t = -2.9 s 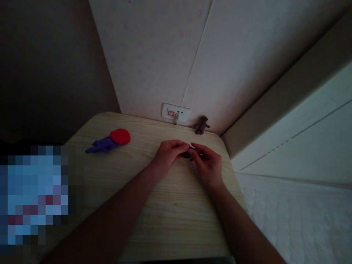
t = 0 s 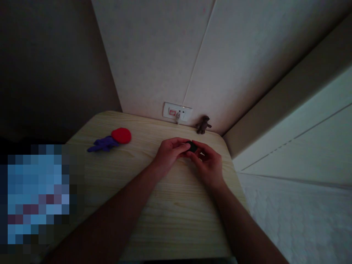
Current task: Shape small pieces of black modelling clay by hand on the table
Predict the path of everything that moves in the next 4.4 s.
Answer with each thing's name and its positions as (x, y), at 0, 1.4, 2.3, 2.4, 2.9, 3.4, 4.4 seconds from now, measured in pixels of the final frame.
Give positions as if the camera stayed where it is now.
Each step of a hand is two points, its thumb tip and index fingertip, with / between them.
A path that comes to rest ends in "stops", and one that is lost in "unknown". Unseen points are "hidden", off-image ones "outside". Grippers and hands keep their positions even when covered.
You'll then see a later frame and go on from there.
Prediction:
small piece of black modelling clay: (192, 147) (194, 158) (196, 161) (196, 161) (200, 159) (202, 158) (199, 161)
left hand: (192, 145)/(191, 142) (195, 155)/(193, 144) (199, 164)/(195, 143) (199, 165)/(195, 143) (197, 154)/(194, 144) (191, 149)/(191, 145) (199, 163)/(195, 148)
right hand: (188, 154)/(192, 142) (182, 162)/(191, 146) (187, 166)/(186, 160) (187, 165)/(186, 160) (188, 159)/(192, 159) (189, 156)/(194, 158) (189, 165)/(192, 162)

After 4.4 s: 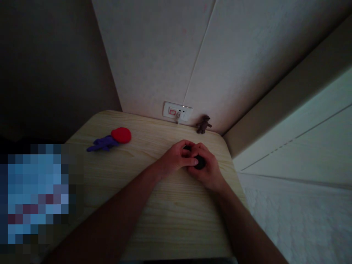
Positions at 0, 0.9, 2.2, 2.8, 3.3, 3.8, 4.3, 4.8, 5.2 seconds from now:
small piece of black modelling clay: (200, 161) (204, 159) (199, 159) (202, 160) (202, 159) (200, 160) (201, 160) (193, 151) (193, 151)
left hand: (200, 163)/(195, 148) (193, 152)/(195, 146) (196, 157)/(194, 146) (199, 160)/(197, 146) (197, 154)/(195, 150) (199, 161)/(195, 150) (199, 161)/(195, 149) (195, 148)/(189, 141) (196, 149)/(190, 140)
right hand: (190, 165)/(192, 161) (191, 159)/(198, 159) (187, 163)/(194, 155) (188, 160)/(192, 163) (189, 158)/(193, 160) (189, 161)/(192, 159) (189, 160)/(194, 158) (198, 150)/(196, 146) (195, 150)/(194, 149)

